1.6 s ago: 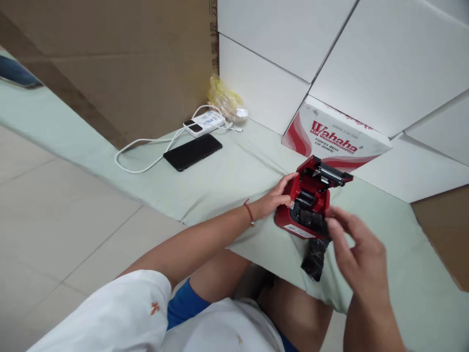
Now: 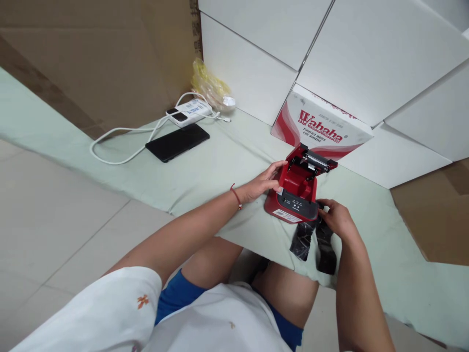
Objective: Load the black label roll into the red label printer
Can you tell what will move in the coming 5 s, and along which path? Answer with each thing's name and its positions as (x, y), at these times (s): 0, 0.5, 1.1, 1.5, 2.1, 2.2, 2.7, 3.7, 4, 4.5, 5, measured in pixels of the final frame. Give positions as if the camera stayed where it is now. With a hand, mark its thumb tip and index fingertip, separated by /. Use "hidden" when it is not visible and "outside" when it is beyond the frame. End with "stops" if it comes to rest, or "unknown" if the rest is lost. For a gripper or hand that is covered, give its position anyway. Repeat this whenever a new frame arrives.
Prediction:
black label roll: (303, 238) (299, 215) (294, 188) (293, 192) (296, 193) (295, 194) (295, 195) (295, 196) (296, 196) (324, 247) (310, 241)
left hand: (280, 189)/(289, 164) (280, 189)/(288, 164) (280, 189)/(291, 164) (280, 190)/(290, 164) (298, 147)/(302, 143) (299, 149)/(303, 152) (283, 187)/(287, 188) (280, 191)/(288, 162) stops

